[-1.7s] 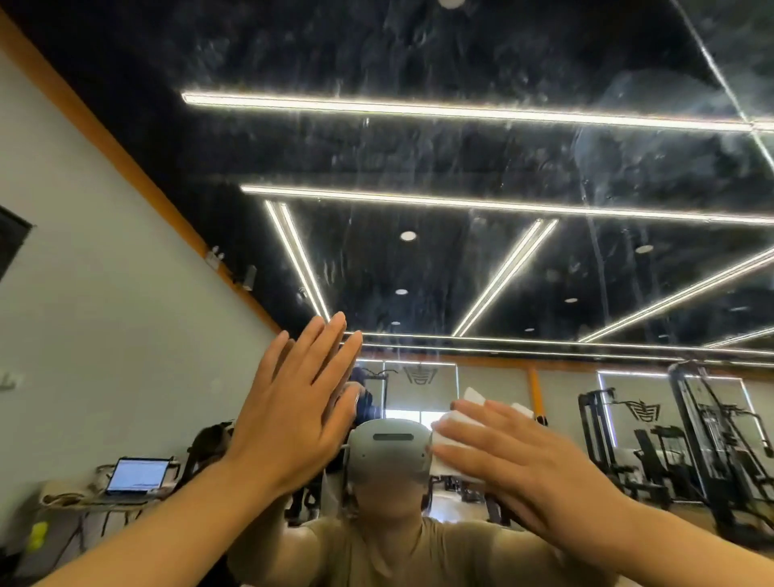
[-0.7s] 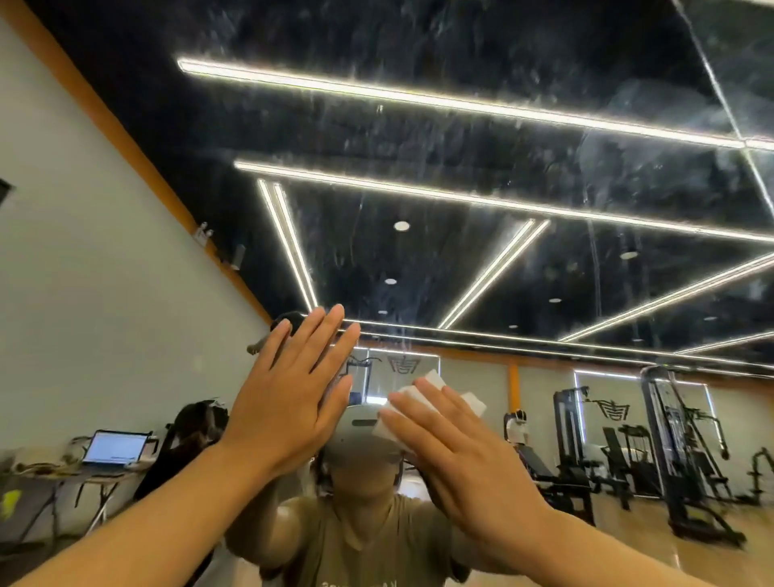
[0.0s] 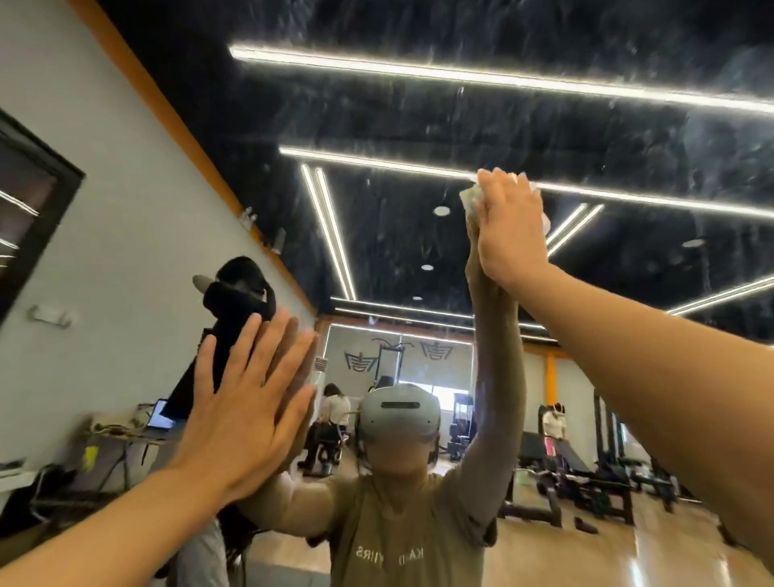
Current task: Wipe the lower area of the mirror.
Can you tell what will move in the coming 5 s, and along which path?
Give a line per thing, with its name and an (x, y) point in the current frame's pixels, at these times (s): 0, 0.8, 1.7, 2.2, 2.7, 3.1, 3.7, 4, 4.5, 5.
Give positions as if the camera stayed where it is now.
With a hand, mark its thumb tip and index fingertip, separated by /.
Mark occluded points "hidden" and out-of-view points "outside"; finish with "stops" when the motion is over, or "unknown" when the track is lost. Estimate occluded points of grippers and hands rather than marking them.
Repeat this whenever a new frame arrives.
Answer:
white paper tissue: (508, 208) (386, 259) (319, 303) (358, 187) (293, 383) (327, 198) (261, 447) (331, 342) (368, 425) (449, 375)
left hand: (308, 382)/(305, 326) (287, 396)/(283, 337) (282, 399)/(280, 338) (278, 393)/(279, 336) (244, 394)/(239, 330) (243, 401)/(241, 333) (213, 399)/(220, 339) (222, 426)/(225, 354) (266, 529)/(262, 448) (341, 539)/(339, 455)
right hand: (484, 206)/(482, 175) (376, 281)/(365, 251) (313, 332)/(294, 297) (327, 186)/(332, 173) (286, 440)/(252, 410) (314, 209)/(316, 181) (247, 503)/(225, 447) (327, 390)/(310, 328) (339, 471)/(334, 407) (445, 416)/(429, 354)

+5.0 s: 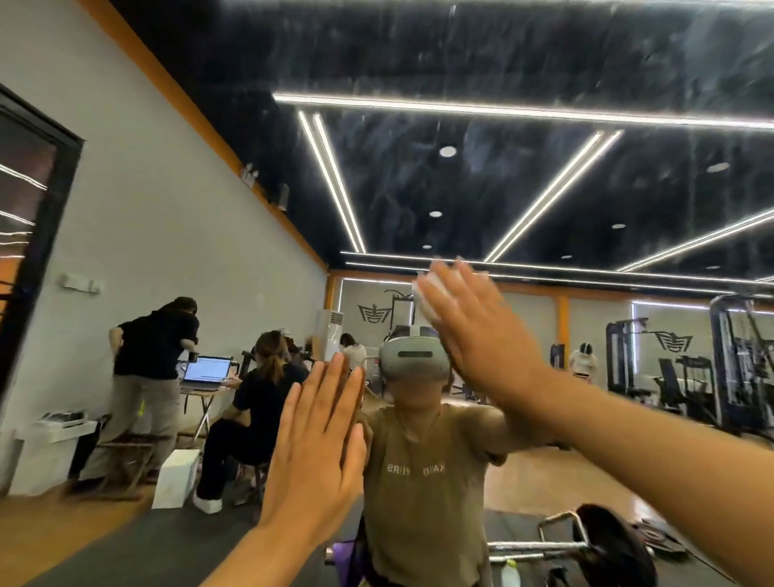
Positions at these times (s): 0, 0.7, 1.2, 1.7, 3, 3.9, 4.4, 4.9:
white paper tissue: (445, 294) (472, 442) (538, 213) (531, 448) (560, 474) (520, 378) (455, 491) (423, 514)
left hand: (360, 423)/(353, 362) (429, 430)/(418, 370) (431, 440)/(426, 380) (438, 454)/(431, 394) (457, 514)/(440, 447) (341, 556)/(334, 482) (324, 551)/(319, 481) (312, 558)/(311, 484)
right hand: (443, 330)/(426, 277) (466, 479)/(437, 431) (525, 236)/(532, 178) (533, 487)/(510, 427) (538, 501)/(536, 445) (483, 385)/(493, 332) (426, 503)/(423, 454) (406, 542)/(375, 498)

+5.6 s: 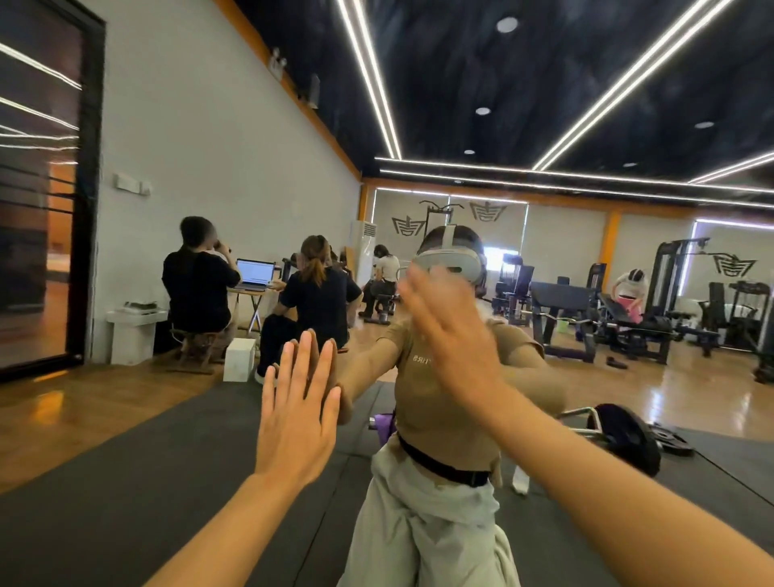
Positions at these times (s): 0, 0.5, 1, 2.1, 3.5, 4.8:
white paper tissue: (445, 305) (397, 359) (409, 200) (359, 213) (454, 464) (503, 546)
left hand: (333, 389)/(322, 341) (327, 396)/(319, 348) (324, 399)/(310, 350) (277, 434)/(266, 384) (365, 458)/(347, 401) (450, 437)/(422, 393)
right hand: (439, 321)/(406, 277) (386, 382)/(350, 359) (362, 211)/(369, 159) (321, 219)/(316, 175) (446, 481)/(434, 435) (495, 579)/(474, 536)

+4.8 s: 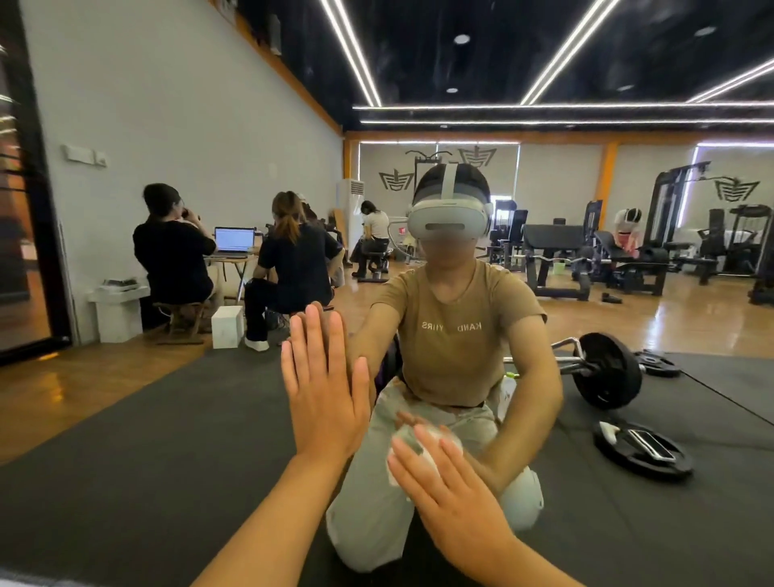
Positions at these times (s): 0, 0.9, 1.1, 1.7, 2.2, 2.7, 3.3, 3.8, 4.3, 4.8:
white paper tissue: (423, 458) (542, 369) (544, 518) (603, 324) (517, 423) (435, 582) (431, 333) (340, 518) (350, 293) (303, 459)
left hand: (356, 354)/(325, 311) (450, 374)/(424, 319) (458, 401)/(436, 346) (450, 403)/(430, 349) (449, 406)/(432, 356) (331, 511)/(303, 462) (317, 511)/(299, 458) (265, 509)/(242, 460) stops
right hand: (419, 490)/(387, 450) (521, 381)/(560, 328) (552, 540)/(528, 489) (569, 354)/(582, 301) (493, 446)/(482, 415) outside (405, 351)/(411, 305) (358, 561)/(303, 540) (337, 311)/(327, 268) (324, 493)/(266, 471)

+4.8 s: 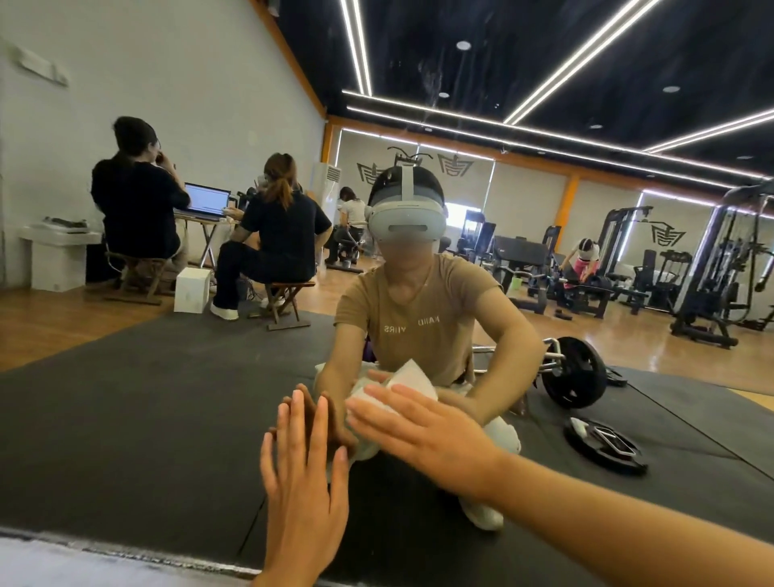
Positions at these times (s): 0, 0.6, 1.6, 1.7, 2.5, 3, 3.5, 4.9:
white paper tissue: (393, 397) (438, 311) (481, 324) (456, 288) (338, 507) (320, 315) (255, 471) (399, 424)
left hand: (342, 444)/(321, 393) (345, 438)/(321, 389) (350, 420)/(320, 369) (346, 420)/(315, 370) (276, 476)/(250, 422) (207, 480)/(173, 430) (183, 485)/(156, 440) (279, 519)/(264, 464)
right hand: (412, 436)/(355, 406) (438, 347)/(403, 300) (501, 359)/(446, 311) (463, 323)/(421, 275) (358, 576)/(301, 518) (317, 339)/(291, 289) (257, 518)/(207, 476) (405, 455)/(371, 415)

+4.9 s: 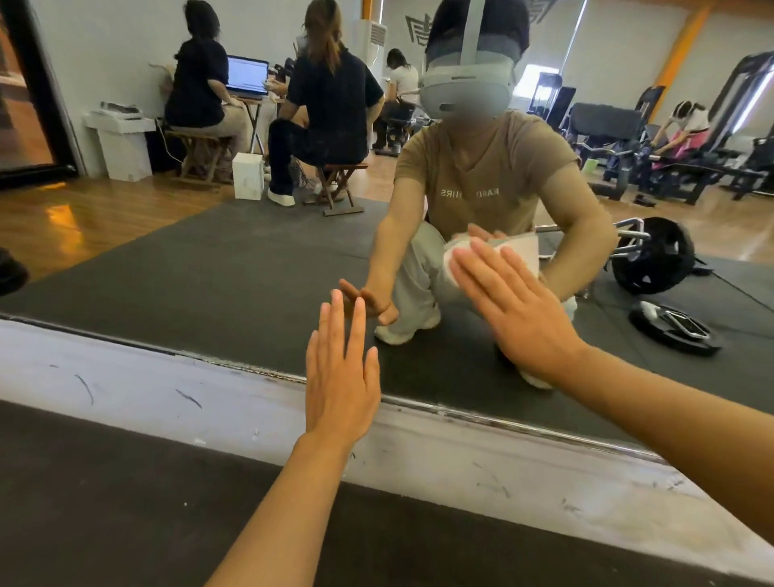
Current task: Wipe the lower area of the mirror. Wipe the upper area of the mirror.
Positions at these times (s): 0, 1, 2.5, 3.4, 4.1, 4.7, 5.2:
white paper tissue: (490, 260) (558, 393) (723, 432) (725, 393) outside hidden hidden
left hand: (372, 343)/(354, 296) (512, 385)/(512, 338) (569, 400)/(581, 353) (574, 406)/(578, 355) (755, 325)/(750, 262) unknown
right hand: (494, 291)/(461, 251) (558, 411)/(549, 382) (716, 443)/(722, 409) (697, 410)/(707, 373) outside unknown

